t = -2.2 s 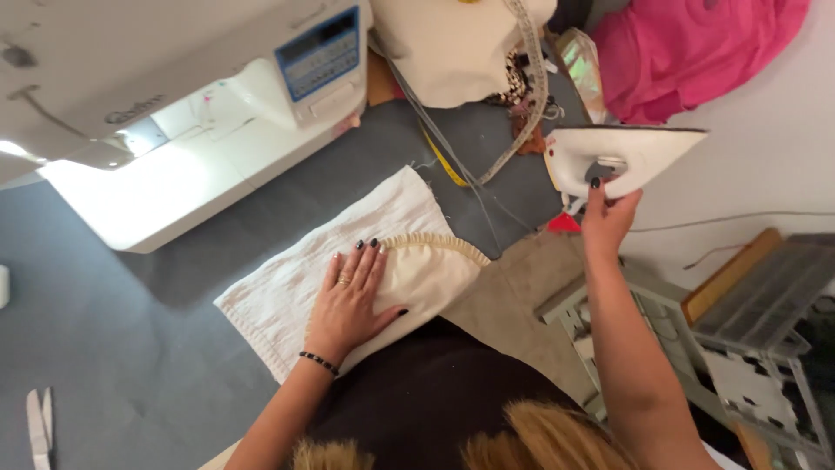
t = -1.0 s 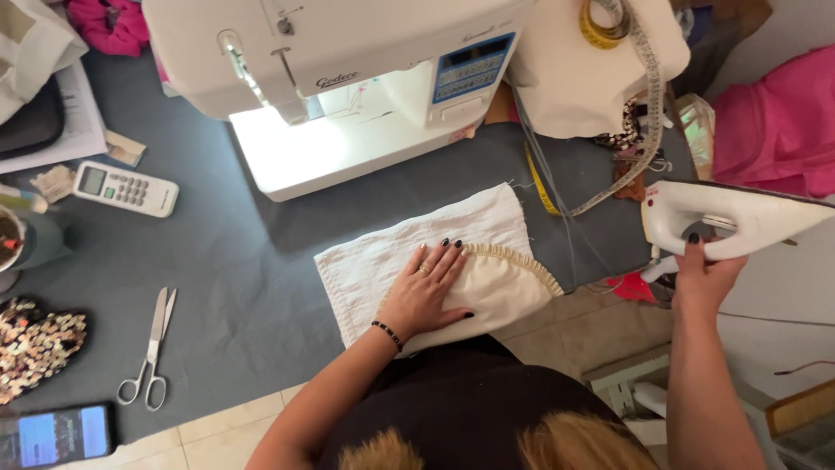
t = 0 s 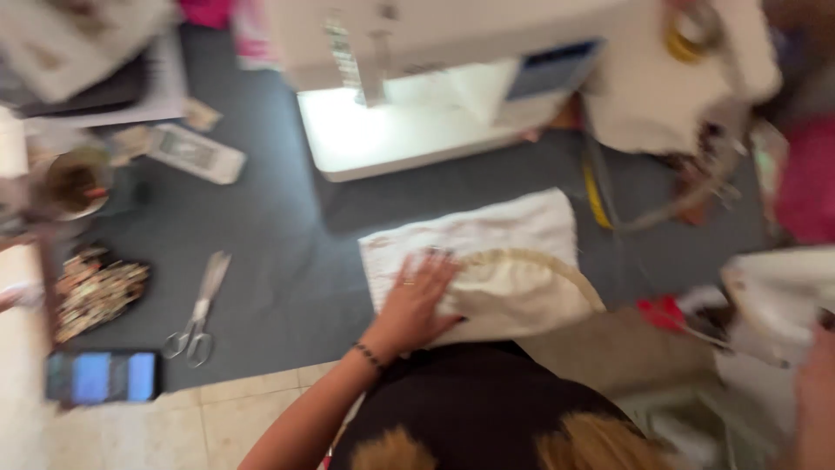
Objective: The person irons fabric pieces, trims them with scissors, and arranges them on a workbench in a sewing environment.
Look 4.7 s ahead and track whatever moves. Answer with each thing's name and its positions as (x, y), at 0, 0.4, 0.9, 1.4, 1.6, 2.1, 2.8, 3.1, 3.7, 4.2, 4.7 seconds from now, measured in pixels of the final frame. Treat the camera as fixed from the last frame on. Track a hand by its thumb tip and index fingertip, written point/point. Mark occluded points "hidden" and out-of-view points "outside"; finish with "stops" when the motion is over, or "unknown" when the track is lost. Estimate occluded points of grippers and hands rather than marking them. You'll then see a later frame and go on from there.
white clothes iron: (785, 295) (670, 339) (783, 405) (707, 368) (695, 398) (765, 303) (739, 242) (745, 236) (741, 244) (748, 242) (748, 242)
left hand: (461, 316)/(458, 264) (448, 317)/(448, 280) (442, 311)/(446, 275) (440, 310)/(445, 271) (441, 310)/(447, 271) (433, 300)/(432, 263) (402, 259)/(380, 235) (426, 255)/(398, 237) (423, 266)/(392, 241) (378, 280)/(365, 247) (291, 285)/(279, 253)
right hand: (820, 326)/(807, 337) (699, 351)/(711, 344) outside/(820, 344) (731, 381)/(737, 378) (719, 412)/(728, 406) (763, 324)/(800, 320) (734, 272)/(742, 254) (740, 271)/(744, 249) (733, 273)/(739, 260) (731, 300)/(761, 308) (608, 317)/(622, 323)

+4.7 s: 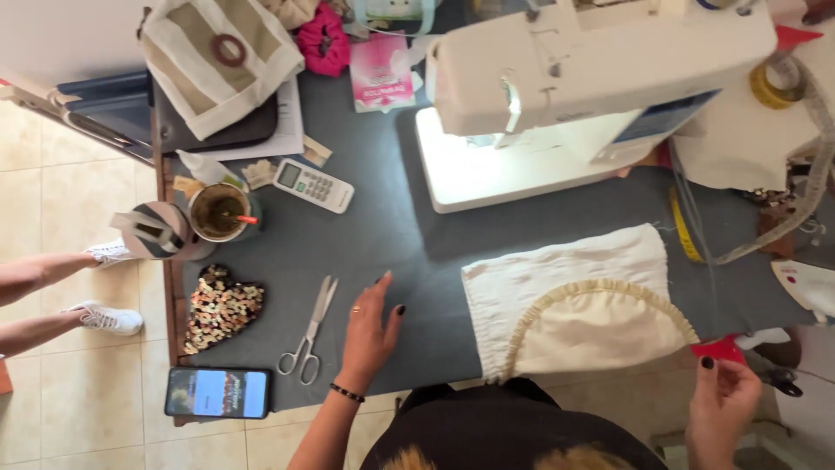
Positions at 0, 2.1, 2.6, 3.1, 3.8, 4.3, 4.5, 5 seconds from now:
white clothes iron: (809, 287) (809, 287) (809, 287) (809, 287) outside outside outside (759, 328)
left hand: (397, 310)/(389, 279) (449, 88)/(457, 69) (433, 71)/(445, 45) (403, 137)/(389, 100) (557, 316)/(564, 295) (580, 289)/(578, 274) (569, 280)/(568, 259) (546, 335)/(546, 307)

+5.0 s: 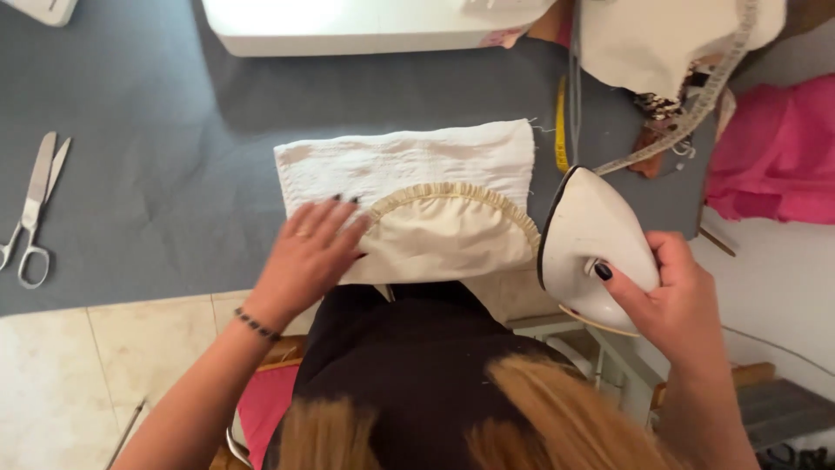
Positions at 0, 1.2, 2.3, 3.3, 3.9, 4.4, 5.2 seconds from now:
white clothes iron: (594, 251) (705, 303) (346, 348) (349, 290) (419, 417) outside (310, 360)
round cream fabric with ruffled edge: (441, 238) (494, 189) (519, 204) (504, 207) stops
white textured cloth: (404, 176) (390, 123) (381, 162) stops
left hand: (364, 246)/(364, 213) (490, 95)/(507, 60) (506, 204)/(490, 203) (350, 160)/(380, 131) (364, 167)/(392, 134) (316, 161)/(338, 125) (340, 190)/(352, 179)
right hand: (610, 276)/(638, 251) (611, 339)/(629, 315) (380, 341)/(421, 303) (373, 299)/(397, 262) (424, 412)/(450, 396) outside (422, 331)/(472, 305)

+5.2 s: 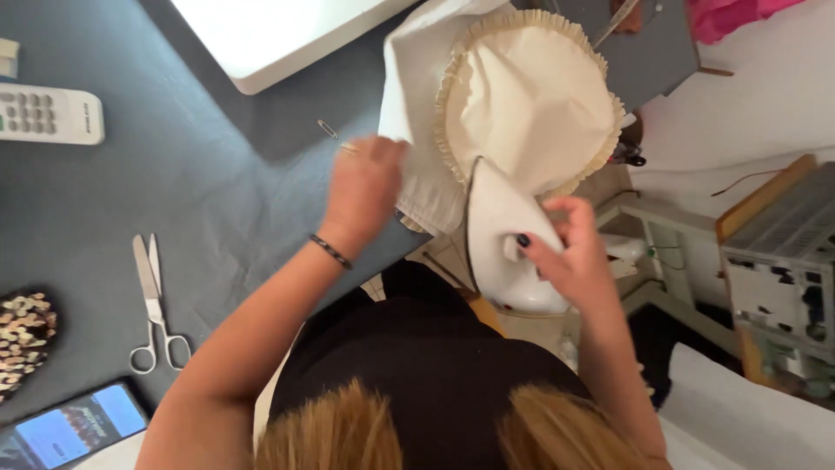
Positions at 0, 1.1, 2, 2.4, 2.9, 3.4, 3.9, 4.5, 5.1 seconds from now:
white clothes iron: (509, 243) (417, 197) (463, 260) (587, 331) (696, 230) (793, 148) (764, 49) (746, 57) (721, 77)
round cream fabric with ruffled edge: (528, 104) (528, 104) (528, 104) (528, 104) (528, 104) (528, 104) (470, 170) (230, 242) (292, 219)
white textured cloth: (420, 124) (431, 80) (409, 151) (413, 137) (432, 101) (284, 147) (347, 157) (347, 157) (418, 165)
left hand: (385, 167)/(394, 151) (413, 61)/(421, 69) (404, 81)/(401, 76) (416, 94)/(405, 87) (393, 188)/(398, 172) (179, 142)/(188, 153) (410, 173)/(383, 163) (220, 285)/(210, 265) (507, 198)/(512, 188)
right hand: (522, 240)/(551, 202) (415, 186)/(419, 154) (463, 277)/(464, 246) (586, 331)/(612, 313) (805, 255)/(779, 199) outside/(821, 113) outside/(812, 42) outside/(787, 75) (801, 77)/(788, 50)

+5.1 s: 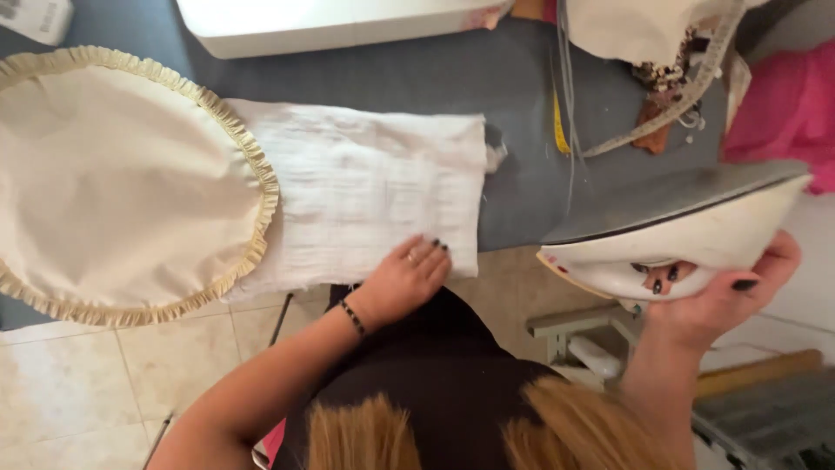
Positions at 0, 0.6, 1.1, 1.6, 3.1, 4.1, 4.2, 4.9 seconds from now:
white clothes iron: (672, 235) (459, 228) (510, 255) (667, 323) (795, 277) (677, 219) stops
round cream fabric with ruffled edge: (117, 185) (117, 185) (117, 185) (117, 185) (117, 185) (117, 185) (117, 185) (91, 200)
white textured cloth: (365, 193) (274, 105) stops
left hand: (438, 263)/(446, 256) (400, 147)/(411, 108) (400, 144)/(411, 107) (413, 152)/(419, 126) (395, 269)/(420, 243) (349, 276)/(355, 253) (297, 285)/(297, 261) (122, 323)/(125, 301)
right hand: (744, 273)/(755, 237) (457, 244)/(451, 206) (498, 283)/(491, 247) (726, 357)/(707, 329) outside/(793, 299) (704, 255)/(714, 252) (654, 269)/(673, 263) (248, 146)/(267, 113)

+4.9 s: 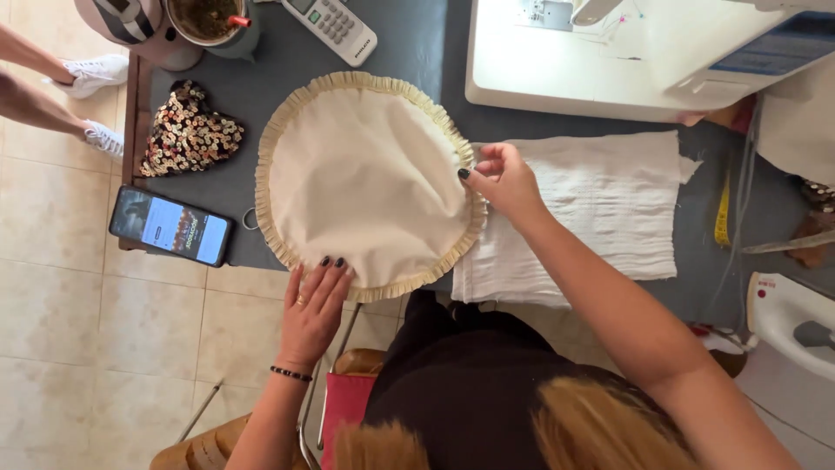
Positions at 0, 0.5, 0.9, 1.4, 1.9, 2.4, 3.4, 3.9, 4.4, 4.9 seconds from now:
round cream fabric with ruffled edge: (369, 185) (537, 245) (547, 268) (548, 248) (541, 245) (538, 242) (530, 268) (535, 261) (536, 258) (534, 254)
left hand: (340, 285)/(353, 268) (464, 368)/(482, 350) (491, 359)/(514, 348) (561, 273)/(563, 231) (526, 272)/(513, 213) (499, 202)/(480, 196) (495, 220)/(477, 212) (523, 204)/(498, 213) (525, 192)/(510, 200) (548, 238)/(557, 200)
right hand: (466, 171)/(484, 149) (693, 232)/(701, 220) (675, 308)/(680, 303) (566, 274)/(589, 229) (542, 275)/(569, 214) (622, 212)/(643, 209) (630, 243)/(636, 248) (617, 216)/(619, 224) (595, 208)/(600, 200) (580, 183)/(583, 180)

